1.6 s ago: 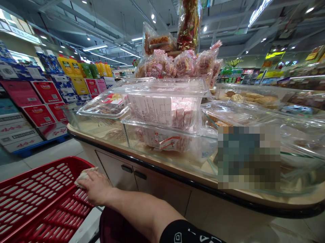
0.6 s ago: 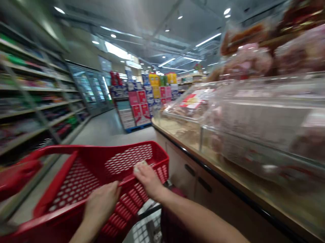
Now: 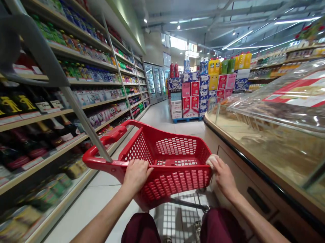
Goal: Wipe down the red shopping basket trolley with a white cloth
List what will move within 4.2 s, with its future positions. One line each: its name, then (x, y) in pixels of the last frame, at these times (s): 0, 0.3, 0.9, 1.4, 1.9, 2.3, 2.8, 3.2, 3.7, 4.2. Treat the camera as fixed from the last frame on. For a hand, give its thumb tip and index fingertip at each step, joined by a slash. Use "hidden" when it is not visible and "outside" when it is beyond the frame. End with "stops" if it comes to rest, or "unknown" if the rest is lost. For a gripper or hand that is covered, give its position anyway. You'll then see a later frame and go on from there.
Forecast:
red shopping basket trolley: (165, 165) (165, 161) (170, 157) (166, 159) (167, 156) (161, 155) (161, 152) (162, 155) (163, 152) (162, 151)
white cloth: (212, 161) (188, 156) (201, 150) (176, 154) (149, 153) (170, 153) (170, 159) (141, 156) (133, 149) (146, 152)
left hand: (153, 166)/(150, 165) (154, 162)/(151, 165) (159, 159)/(157, 161) (138, 160)/(139, 162) (136, 156)/(138, 158) (134, 154)/(137, 155) (169, 160)/(171, 151) (139, 159)/(143, 154) (132, 153)/(137, 148) (139, 155)/(143, 149)
right hand: (212, 169)/(203, 159) (196, 168)/(185, 158) (202, 160)/(194, 149) (182, 164)/(173, 152) (155, 163)/(147, 153) (177, 163)/(167, 153) (174, 173)/(170, 154) (184, 171)/(176, 159) (182, 166)/(174, 156) (181, 167)/(172, 156)

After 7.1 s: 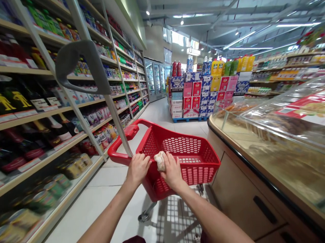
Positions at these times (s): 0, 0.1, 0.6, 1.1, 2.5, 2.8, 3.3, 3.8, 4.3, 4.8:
white cloth: (160, 161) (157, 160) (189, 158) (206, 158) (193, 157) (190, 158) (193, 158) (206, 156) (192, 157) (185, 157)
right hand: (164, 172)/(163, 155) (162, 171)/(157, 155) (196, 165)/(188, 154) (212, 166)/(203, 156) (204, 167)/(194, 157) (203, 168)/(193, 155) (204, 168)/(193, 157) (208, 165)/(200, 154) (201, 167)/(192, 154) (196, 169)/(184, 157)

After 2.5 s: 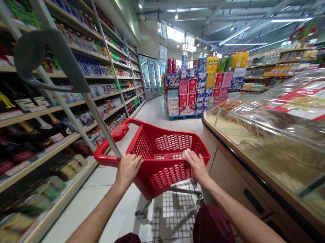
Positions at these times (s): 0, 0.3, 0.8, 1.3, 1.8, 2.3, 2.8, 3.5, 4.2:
white cloth: (186, 155) (183, 155) (186, 155) (199, 153) (185, 154) (178, 155) (190, 155) (195, 155) (205, 153)
right hand: (197, 164)/(187, 155) (196, 164)/(186, 153) (196, 165)/(186, 154) (200, 162)/(193, 151) (194, 164)/(185, 151) (188, 166)/(177, 155) (192, 159)/(189, 151) (201, 162)/(192, 155) (206, 161)/(199, 153)

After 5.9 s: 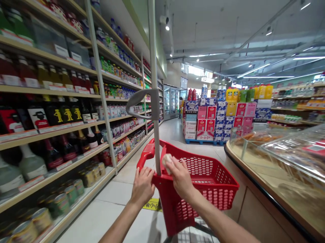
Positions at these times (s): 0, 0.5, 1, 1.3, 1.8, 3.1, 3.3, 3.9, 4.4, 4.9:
red shopping basket trolley: (190, 182) (190, 183) (189, 182) (192, 183) (191, 181) (182, 183) (182, 184) (183, 179) (183, 184) (183, 182)
white cloth: (167, 161) (154, 157) (183, 177) (178, 176) (212, 179) (229, 185) (215, 185) (196, 181) (205, 184) (208, 183)
left hand: (152, 181)/(157, 172) (150, 186)/(157, 173) (150, 186)/(158, 174) (158, 185)/(159, 174) (175, 190)/(179, 177) (170, 192)/(174, 182) (170, 192)/(174, 182) (162, 193)/(172, 181) (161, 193)/(167, 180) (162, 192)/(168, 180)
right hand: (173, 167)/(164, 160) (164, 166)/(152, 163) (193, 189)/(183, 180) (190, 189)/(179, 178) (215, 189)/(205, 177) (232, 197)/(223, 186) (226, 197)/(214, 185) (212, 195)/(199, 181) (212, 196)/(200, 185) (218, 198)/(205, 183)

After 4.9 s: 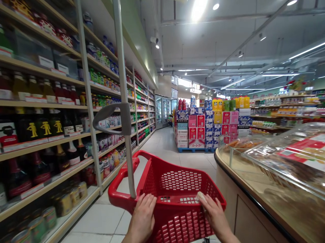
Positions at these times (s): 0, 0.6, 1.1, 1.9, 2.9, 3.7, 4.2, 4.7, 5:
red shopping basket trolley: (174, 199) (175, 198) (175, 193) (175, 190) (177, 191) (173, 192) (172, 191) (176, 194) (177, 193)
white cloth: (200, 196) (181, 195) (154, 204) (185, 189) (216, 190) (213, 191) (195, 189) (172, 190) (171, 147)
left hand: (151, 213)/(158, 199) (151, 214)/(163, 197) (136, 209)/(147, 193) (154, 205)/(161, 189) (153, 205)/(161, 189) (145, 206)/(155, 190) (139, 195)/(138, 193) (147, 197)/(140, 202) (155, 203)/(153, 193)
right hand: (211, 213)/(197, 198) (193, 210)/(182, 196) (155, 223)/(148, 213) (189, 211)/(182, 201) (223, 212)/(213, 198) (219, 199)/(210, 186) (199, 198)/(189, 188) (182, 201)/(172, 188) (173, 163)/(167, 151)

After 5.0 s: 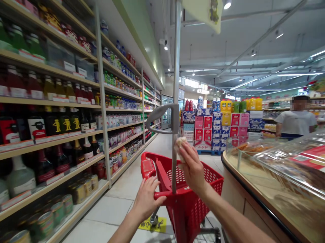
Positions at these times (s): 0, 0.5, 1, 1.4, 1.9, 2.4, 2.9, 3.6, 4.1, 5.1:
red shopping basket trolley: (184, 189) (182, 187) (184, 190) (179, 193) (177, 187) (182, 190) (178, 187) stops
white cloth: (180, 145) (195, 184) (195, 184) (199, 188) (182, 177) (163, 178) (168, 173) (168, 175) (168, 172) (173, 175)
left hand: (163, 196)/(162, 187) (172, 185)/(169, 172) (182, 191)/(183, 180) (196, 189)/(197, 186) (177, 184)/(181, 178) (169, 180)/(172, 175) (174, 178)/(177, 173) (171, 178)/(175, 173) (172, 176)/(175, 171) (171, 182)/(175, 176)
right hand: (182, 160)/(176, 148) (201, 197)/(192, 189) (201, 191)/(191, 177) (206, 182)/(204, 172) (197, 183)/(195, 175) (202, 184)/(197, 175) (199, 183)/(195, 172) (200, 183)/(195, 173) (198, 182)/(194, 173) (201, 182)/(197, 170)

